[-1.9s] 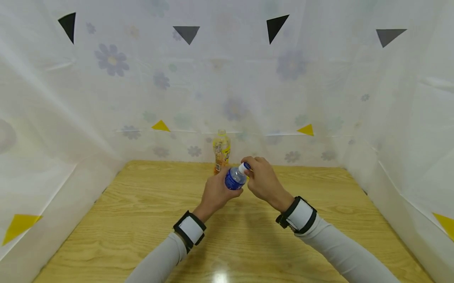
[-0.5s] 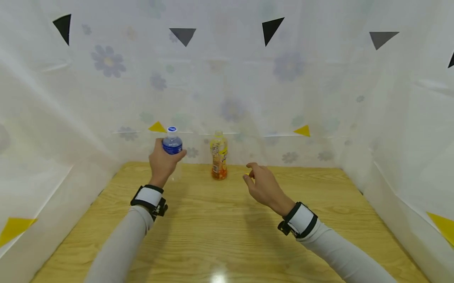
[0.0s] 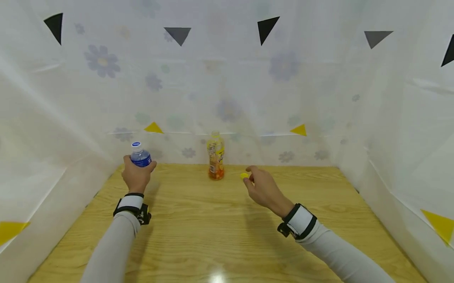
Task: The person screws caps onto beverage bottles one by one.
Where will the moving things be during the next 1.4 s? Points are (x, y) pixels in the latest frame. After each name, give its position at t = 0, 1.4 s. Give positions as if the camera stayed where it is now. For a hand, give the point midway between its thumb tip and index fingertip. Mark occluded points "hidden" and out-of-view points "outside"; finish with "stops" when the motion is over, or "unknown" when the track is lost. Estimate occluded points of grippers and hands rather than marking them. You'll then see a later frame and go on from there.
left hand: (145, 158) (151, 102)
right hand: (246, 175) (247, 187)

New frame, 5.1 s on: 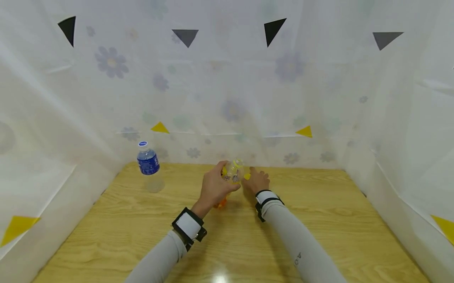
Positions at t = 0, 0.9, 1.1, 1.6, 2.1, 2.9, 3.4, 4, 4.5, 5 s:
yellow bottle cap: (247, 176) (246, 175) (249, 169) (253, 183) (252, 175) (249, 158) (244, 162) stops
right hand: (249, 173) (253, 176) (253, 170) (255, 186) (253, 193) (250, 159) (247, 162) (246, 163) (246, 165) (245, 161)

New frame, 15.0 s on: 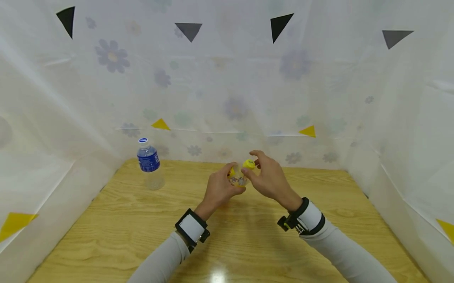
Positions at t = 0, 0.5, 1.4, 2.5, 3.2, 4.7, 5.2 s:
right hand: (248, 162) (251, 165) (252, 167) (253, 170) (250, 167) (253, 170) (247, 164)

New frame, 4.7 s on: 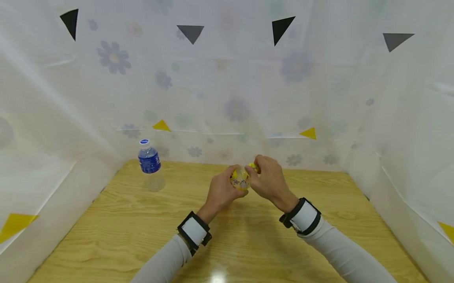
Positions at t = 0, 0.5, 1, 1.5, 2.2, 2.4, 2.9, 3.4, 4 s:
tea bottle with yellow and orange label: (239, 181) (240, 181) (240, 181) (240, 181) (240, 181) (240, 181) (240, 182) (241, 182) (196, 158)
yellow bottle cap: (253, 167) (253, 167) (252, 168) (252, 169) (254, 167) (254, 167) (254, 167) (255, 167) (196, 133)
left hand: (247, 180) (246, 179) (246, 180) (246, 180) (248, 180) (248, 181) (246, 180) (247, 181) (201, 148)

